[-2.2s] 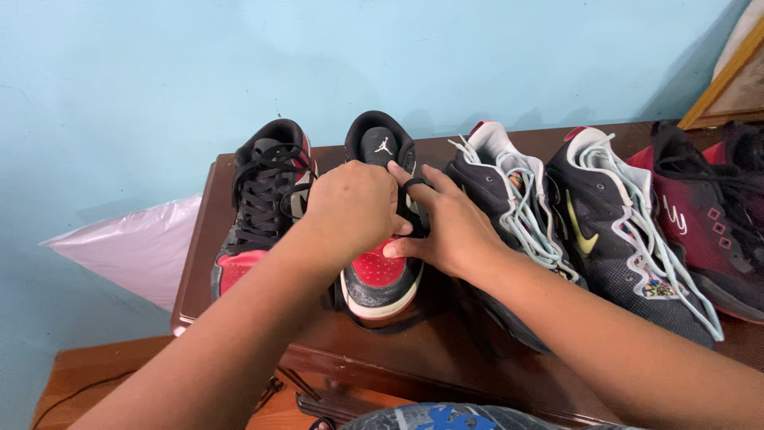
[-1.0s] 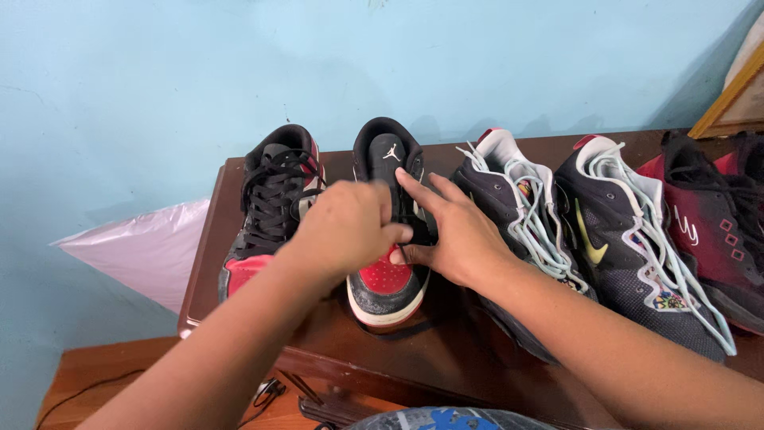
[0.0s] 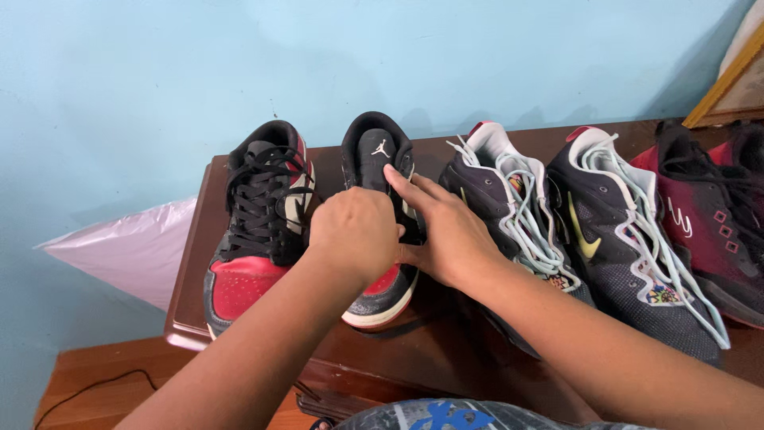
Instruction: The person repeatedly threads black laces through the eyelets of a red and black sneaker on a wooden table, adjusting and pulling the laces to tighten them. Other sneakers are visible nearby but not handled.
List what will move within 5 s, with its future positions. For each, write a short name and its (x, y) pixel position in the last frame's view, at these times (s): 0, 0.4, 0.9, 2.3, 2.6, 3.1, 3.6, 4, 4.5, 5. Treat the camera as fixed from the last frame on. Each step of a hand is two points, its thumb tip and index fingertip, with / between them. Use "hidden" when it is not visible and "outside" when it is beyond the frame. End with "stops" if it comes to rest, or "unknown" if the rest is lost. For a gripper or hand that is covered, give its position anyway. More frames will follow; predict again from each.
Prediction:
black shoelace: (403, 225) (403, 225) (405, 228) (326, 253) (346, 278) (387, 228) (361, 226) (397, 212) (371, 226) (400, 218)
left hand: (401, 237)/(377, 230) (402, 212)/(389, 227) (403, 217)/(391, 225) (356, 206)/(351, 206) (376, 272)/(379, 172) (382, 286)/(372, 176) (378, 283)/(363, 150) (375, 280)/(359, 151) (383, 281)/(365, 149) (381, 258)/(353, 153)
right hand: (393, 257)/(387, 168) (382, 265)/(386, 164) (389, 246)/(389, 193) (383, 238)/(389, 228) (377, 242)/(381, 229) (385, 211)/(390, 215) (369, 226)/(371, 217) (416, 187)/(423, 175) (388, 219)/(386, 215) (413, 194)/(416, 177)

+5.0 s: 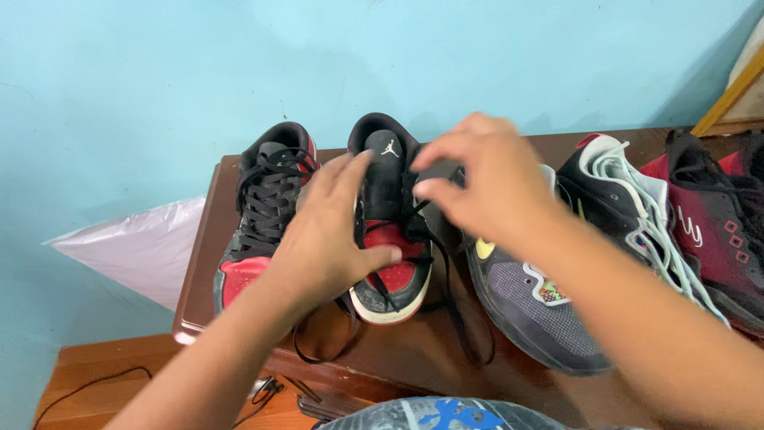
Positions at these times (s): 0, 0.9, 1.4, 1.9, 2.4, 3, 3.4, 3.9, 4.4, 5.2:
black shoelace: (412, 221) (394, 220) (376, 225) (406, 210) (365, 225) (427, 194) (366, 229) (393, 227) (371, 233) (407, 218)
left hand: (393, 260)/(367, 156) (341, 248)/(348, 216) (392, 266)/(372, 179) (400, 278)/(373, 184) (399, 280)/(357, 178) (399, 282)/(362, 175) (399, 284)/(362, 177) (399, 284)/(360, 177) (349, 230)/(343, 234) (372, 244)/(350, 246)
right hand: (425, 198)/(428, 181) (461, 179)/(468, 180) (386, 237)/(382, 221) (451, 194)/(451, 194) (384, 224)/(383, 211) (504, 152)/(512, 146) (384, 234)/(381, 218) (411, 226)/(418, 220) (379, 247)/(381, 227) (402, 211)/(405, 206)

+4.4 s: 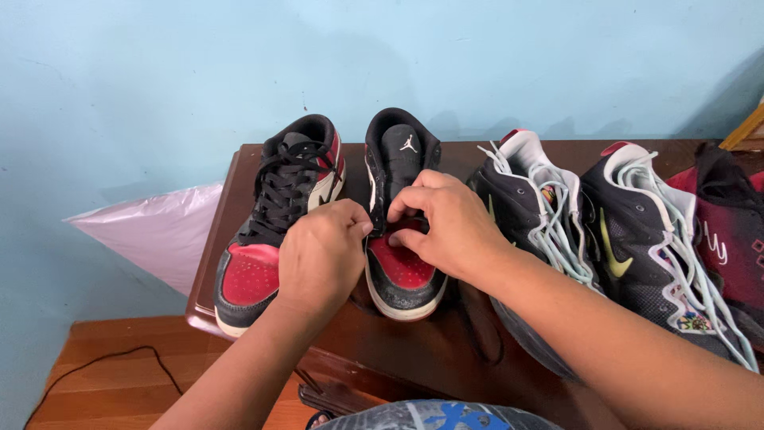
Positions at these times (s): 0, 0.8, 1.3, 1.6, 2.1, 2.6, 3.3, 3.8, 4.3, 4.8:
black shoelace: (388, 227) (425, 213) (463, 283) (457, 275) (418, 279) (449, 267) (469, 216) (448, 258) (506, 195) (435, 228)
left hand: (365, 222)/(359, 226) (388, 238)/(365, 239) (425, 201)/(400, 202) (421, 224)/(410, 221) (409, 213)/(395, 225) (425, 246)/(429, 205) (432, 247)/(432, 201) (438, 258)/(427, 201) (435, 267)/(430, 197) (434, 269)/(428, 200)
right hand: (396, 241)/(398, 221) (420, 206)/(424, 201) (465, 259)/(452, 244) (424, 184)/(444, 193) (420, 205)/(446, 212) (467, 234)/(473, 225) (546, 121)/(551, 133) (446, 223)/(449, 218) (605, 134)/(616, 130) (438, 225)/(441, 212)

